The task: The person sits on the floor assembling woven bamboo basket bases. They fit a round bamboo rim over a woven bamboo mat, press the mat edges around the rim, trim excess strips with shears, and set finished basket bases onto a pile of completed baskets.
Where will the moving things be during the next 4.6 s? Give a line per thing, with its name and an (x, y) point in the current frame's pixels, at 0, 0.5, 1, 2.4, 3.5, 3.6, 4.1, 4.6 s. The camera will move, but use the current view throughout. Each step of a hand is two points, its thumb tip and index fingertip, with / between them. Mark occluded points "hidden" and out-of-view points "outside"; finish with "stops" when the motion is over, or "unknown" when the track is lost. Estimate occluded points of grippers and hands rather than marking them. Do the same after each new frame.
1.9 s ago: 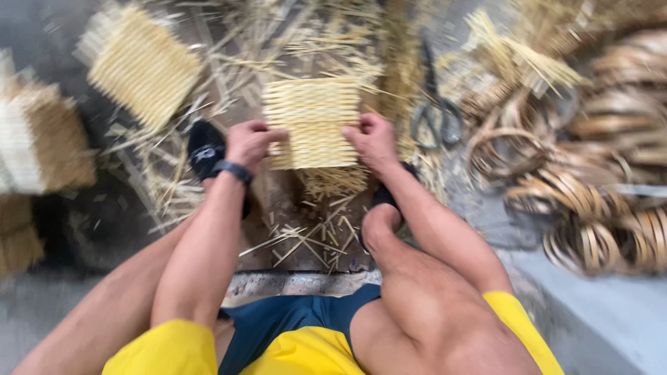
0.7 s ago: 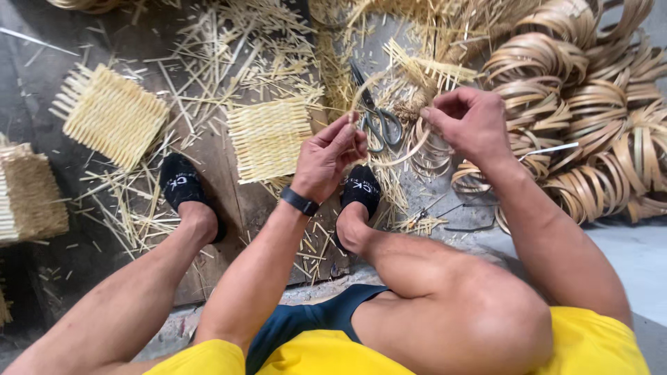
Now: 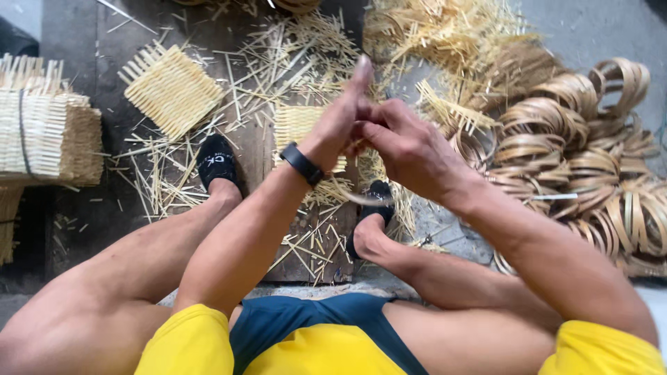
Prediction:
woven bamboo mat: (302, 133) (302, 133) (302, 133) (302, 133) (302, 133) (302, 133) (314, 129) (318, 130)
round bamboo rim: (379, 165) (373, 173) (349, 120) (313, 145) stops
left hand: (356, 64)/(378, 125) (318, 86)/(339, 134) (308, 79)/(315, 94) (285, 141)/(282, 136) (287, 133)/(286, 136) (286, 134)/(286, 136) (315, 119)/(313, 107) (317, 111)/(317, 115)
right hand: (372, 132)/(365, 125) (350, 128)/(349, 122) (399, 84)/(383, 106) (338, 142)/(341, 138) (340, 137)/(341, 135) (340, 137)/(343, 136) (320, 165)/(321, 180) (314, 169)/(315, 186)

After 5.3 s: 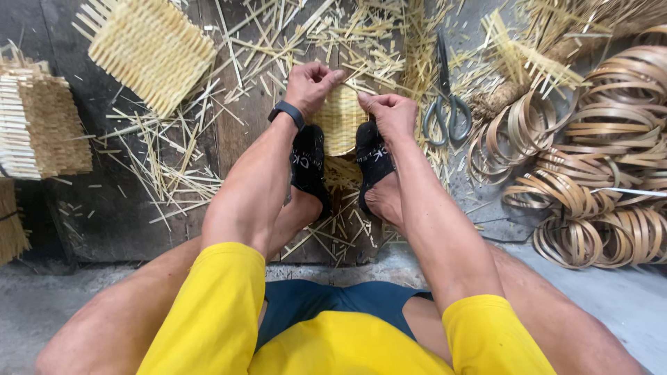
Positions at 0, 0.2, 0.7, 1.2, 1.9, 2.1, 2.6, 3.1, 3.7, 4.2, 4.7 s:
woven bamboo mat: (340, 117) (338, 114) (330, 119) (369, 103) (354, 99) (359, 109) (358, 106) (358, 105) (372, 112) (369, 112) (368, 117)
round bamboo rim: (339, 118) (338, 115) (330, 120) (356, 94) (347, 103) (354, 113) (354, 110) (354, 109) (368, 117) stops
round wooden mold with block handle: hidden hidden hidden (349, 77) (349, 104) (357, 113) (356, 112) (357, 110) (369, 119) (368, 118) (368, 123)
large metal shears: (445, 95) (445, 95) (445, 95) (445, 95) (441, 102) (446, 125) (412, 164) (411, 143) (422, 129) (424, 120) (411, 113)
left hand: (347, 71)/(338, 79) (332, 65)/(317, 59) (308, 91)/(307, 97) (343, 104)/(353, 100) (362, 125)/(339, 83) (365, 133)/(368, 85) (371, 134)/(348, 97) (370, 134)/(348, 96) (380, 139)/(364, 98) (372, 138)/(370, 96) (355, 140)/(381, 110)
right hand: (365, 93)/(370, 102) (349, 57)/(348, 61) (314, 70)/(327, 82) (532, 108)/(537, 111) (434, 135)/(442, 121) (422, 150)/(441, 146) (394, 154)/(397, 166) (398, 158)/(409, 174) (440, 140)/(447, 139) (432, 133)/(450, 127) (423, 130)/(442, 121)

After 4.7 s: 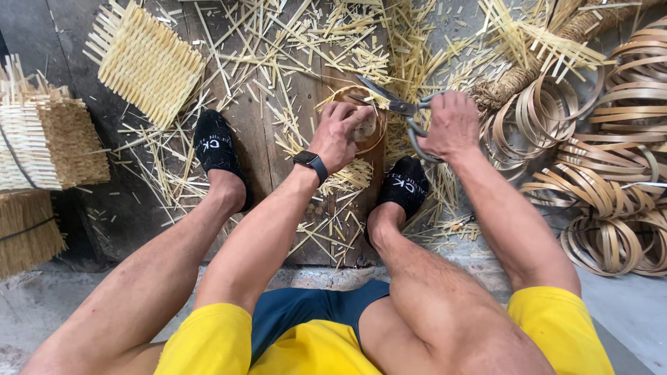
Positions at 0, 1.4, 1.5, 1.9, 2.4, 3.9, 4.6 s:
round bamboo rim: (353, 121) (342, 120) (341, 120) (340, 115) (341, 116) (350, 127) (359, 134)
round wooden mold with block handle: (356, 123) (344, 118) (343, 118) (340, 116) (342, 117) (350, 126) (363, 140)
large metal shears: (406, 109) (405, 109) (407, 111) (409, 115) (414, 103) (440, 90) (440, 90)
left hand: (345, 141)/(368, 109) (340, 137)/(343, 99) (335, 135)/(344, 98) (352, 142)/(355, 109) (352, 144)/(361, 118) (330, 139)/(335, 138) (362, 121)/(359, 112)
right hand: (422, 125)/(441, 115) (428, 117)/(441, 124) (427, 116)/(439, 116) (432, 122)/(443, 121) (425, 117)/(442, 116) (373, 137)/(377, 141) (348, 151)/(358, 138)

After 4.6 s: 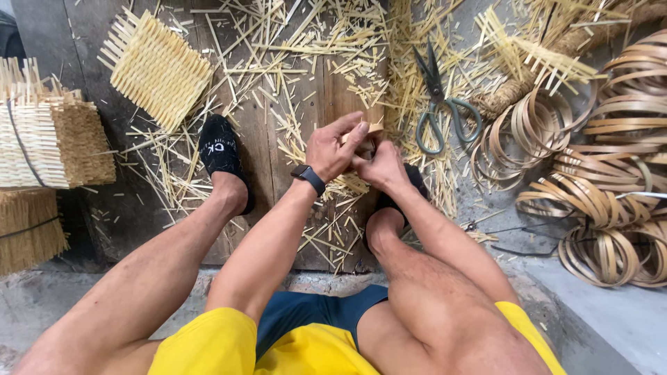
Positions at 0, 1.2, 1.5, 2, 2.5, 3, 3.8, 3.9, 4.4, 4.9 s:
woven bamboo mat: hidden (335, 119) (334, 121) outside hidden hidden hidden hidden hidden hidden
round bamboo rim: (360, 141) (336, 121) (334, 121) outside hidden hidden hidden hidden hidden hidden
round wooden mold with block handle: (363, 146) (358, 135) (395, 149) (384, 159) (370, 156) (338, 137) (337, 137) hidden hidden hidden
woven bamboo mat: (160, 71) (160, 71) (160, 71) (160, 71) (160, 71) (160, 71) (253, 58) (325, 120) (338, 135) (333, 135)
left hand: (362, 128)/(359, 119) (313, 78)/(321, 96) (308, 113)/(300, 107) outside (345, 120)/(347, 144) (256, 95)/(241, 81) (243, 88)/(256, 101) (319, 163)/(330, 159) (315, 138)/(308, 131) (306, 140)/(299, 129)
right hand: (348, 157)/(358, 145) (364, 140)/(361, 146) (405, 154)/(391, 158) (396, 161)/(392, 176) (387, 162)/(371, 154) (363, 143)/(362, 138) (394, 129)/(379, 131) (383, 129)/(372, 127) (361, 139)/(367, 127) (361, 137)/(377, 125)

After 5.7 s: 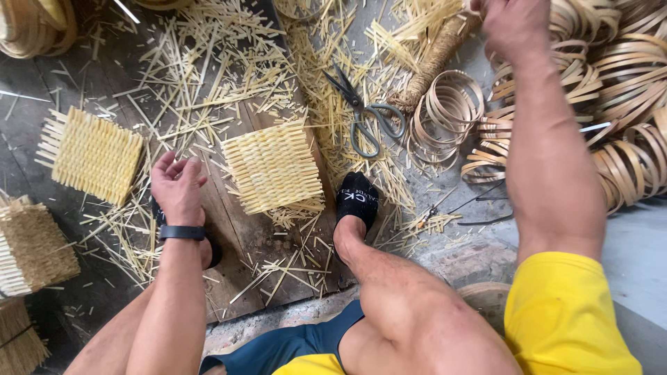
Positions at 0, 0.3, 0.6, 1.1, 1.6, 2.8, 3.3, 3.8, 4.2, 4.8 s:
round bamboo rim: hidden (409, 67) (305, 131) (287, 247) (290, 236) (254, 192) (273, 161) (283, 164) stops
left hand: (196, 159)/(173, 151) (259, 122)/(260, 102) (243, 147)/(264, 129) (166, 177)/(194, 212) (190, 142)/(233, 199) (213, 148)/(203, 175) (234, 152)/(233, 153) (249, 166)/(248, 162) stops
right hand: outside/(473, 6) (417, 52)/(402, 60) (333, 148)/(338, 96) (264, 202)/(243, 188) (249, 201)/(244, 200) (267, 142)/(300, 169) (305, 143)/(308, 141) (311, 151)/(311, 144) stops

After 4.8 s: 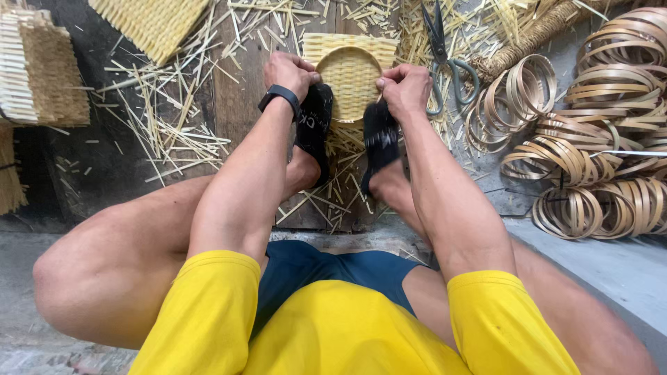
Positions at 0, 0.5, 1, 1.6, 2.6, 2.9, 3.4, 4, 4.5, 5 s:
large metal shears: (442, 60) (442, 60) (442, 60) (442, 60) (445, 57) (446, 76) (421, 81) (426, 74) (422, 70) (425, 68)
woven bamboo mat: (349, 77) (358, 80) (360, 79) (355, 81) (369, 58) (370, 54) (371, 61) (364, 54) (365, 61) (364, 64)
round bamboo rim: (349, 83) (351, 88) (353, 87) (351, 88) (350, 74) (354, 69) (360, 76) (359, 70) (358, 77) (358, 78)
left hand: (316, 76)/(313, 70) (360, 48)/(360, 36) (362, 42)/(362, 44) (367, 47)/(363, 44) (370, 90)/(366, 65) (371, 93)/(377, 65) (369, 102)/(363, 56) (370, 95)/(356, 48) (355, 94)/(363, 55) (349, 94)/(366, 60)
right hand: (381, 82)/(385, 76) (348, 110)/(350, 129) (339, 120)/(337, 137) (378, 75)/(379, 79) (433, 105)/(452, 84) (422, 118)/(432, 108) (424, 111)/(439, 100) (433, 96)/(446, 93) (424, 100)/(441, 90) (426, 98)/(443, 85)

